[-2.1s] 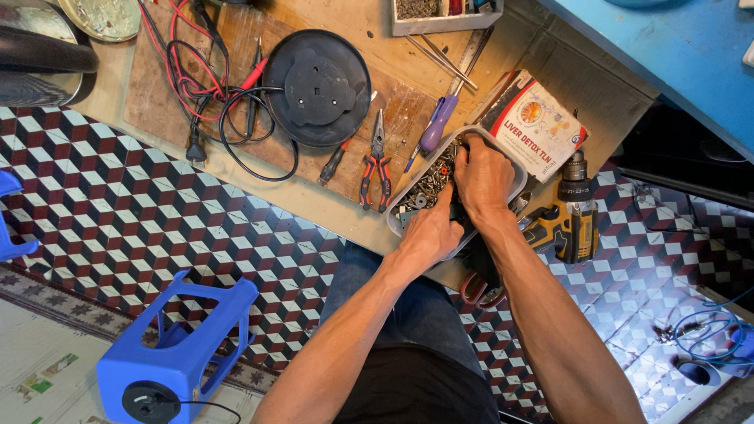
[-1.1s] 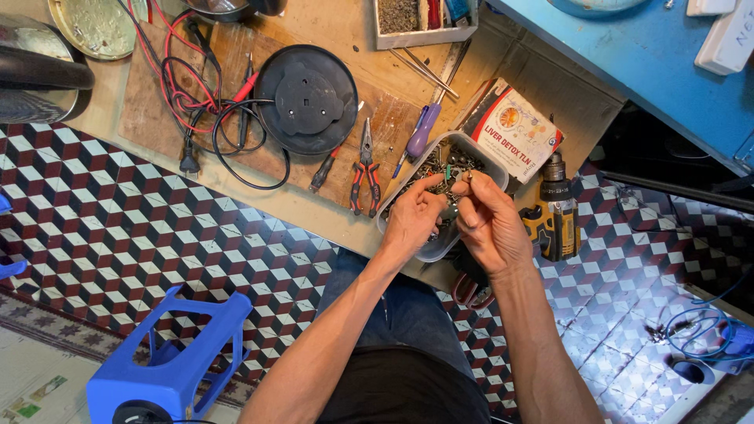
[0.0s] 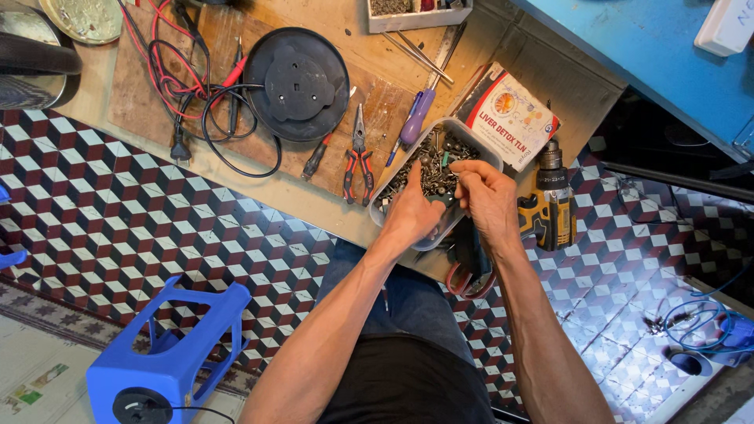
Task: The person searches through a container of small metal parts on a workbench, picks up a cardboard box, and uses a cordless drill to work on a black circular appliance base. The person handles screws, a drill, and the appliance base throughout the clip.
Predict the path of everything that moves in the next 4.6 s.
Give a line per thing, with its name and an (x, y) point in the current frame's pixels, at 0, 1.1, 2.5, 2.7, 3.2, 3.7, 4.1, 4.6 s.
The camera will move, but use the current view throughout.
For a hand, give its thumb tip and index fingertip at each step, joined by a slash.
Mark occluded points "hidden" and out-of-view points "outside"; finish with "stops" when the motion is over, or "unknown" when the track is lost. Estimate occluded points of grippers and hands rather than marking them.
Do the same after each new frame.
left hand: (434, 208)/(411, 164) (425, 208)/(400, 167) (431, 216)/(409, 177) stops
right hand: (463, 173)/(450, 168) (451, 171)/(454, 165) (448, 175)/(442, 163) (451, 174)/(451, 163) (448, 167)/(449, 161) (442, 158)/(442, 152) (440, 163)/(440, 152) (434, 160)/(437, 152)

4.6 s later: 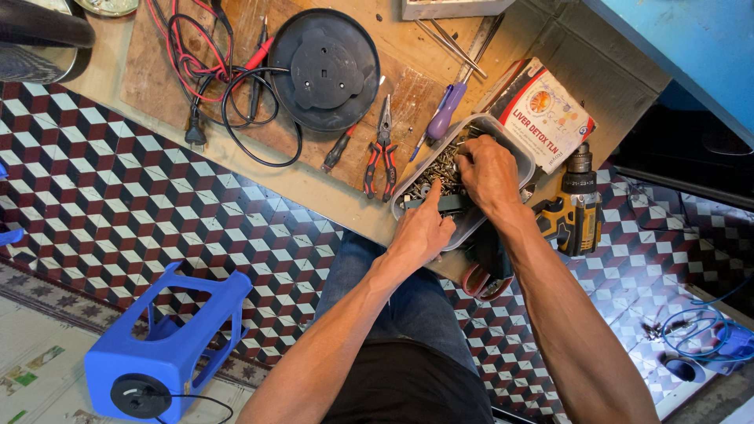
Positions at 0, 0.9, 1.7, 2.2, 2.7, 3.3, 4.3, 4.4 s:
left hand: (447, 221)/(431, 180) (449, 219)/(432, 178) (472, 188)/(478, 172) (468, 188)/(472, 174) (448, 197)/(436, 173) (452, 215)/(420, 173) (440, 211)/(443, 197) (436, 207)/(441, 197)
right hand: (459, 160)/(461, 152) (461, 159)/(465, 150) (490, 182)/(481, 178) (490, 176)/(476, 184) (496, 172)/(489, 171) (494, 166)/(482, 162) (481, 91)/(469, 95) (509, 131)/(498, 131)

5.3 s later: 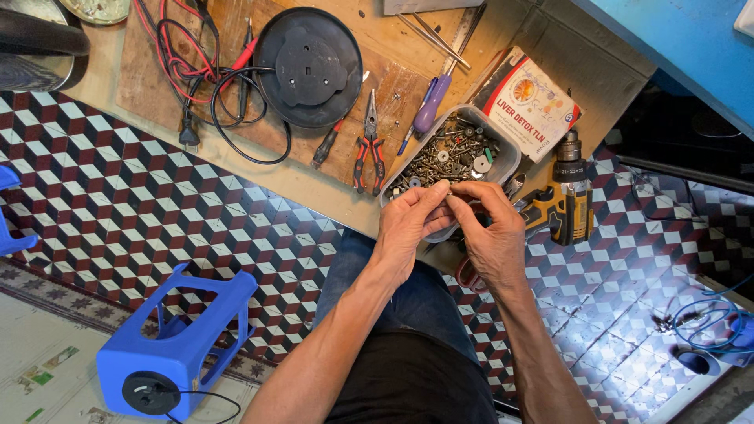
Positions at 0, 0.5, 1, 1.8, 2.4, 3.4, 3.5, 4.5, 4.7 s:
left hand: (438, 185)/(446, 195) (432, 180)/(451, 189) (378, 123)/(381, 125) (400, 108)/(402, 112) (409, 164)/(401, 150) stops
right hand: (455, 200)/(455, 187) (457, 193)/(458, 182) (453, 182)/(460, 163) (462, 172)/(463, 160) (461, 162)/(461, 153) (442, 148)/(444, 138) (440, 148)/(442, 138) (442, 155)/(442, 146) (434, 151)/(444, 144)

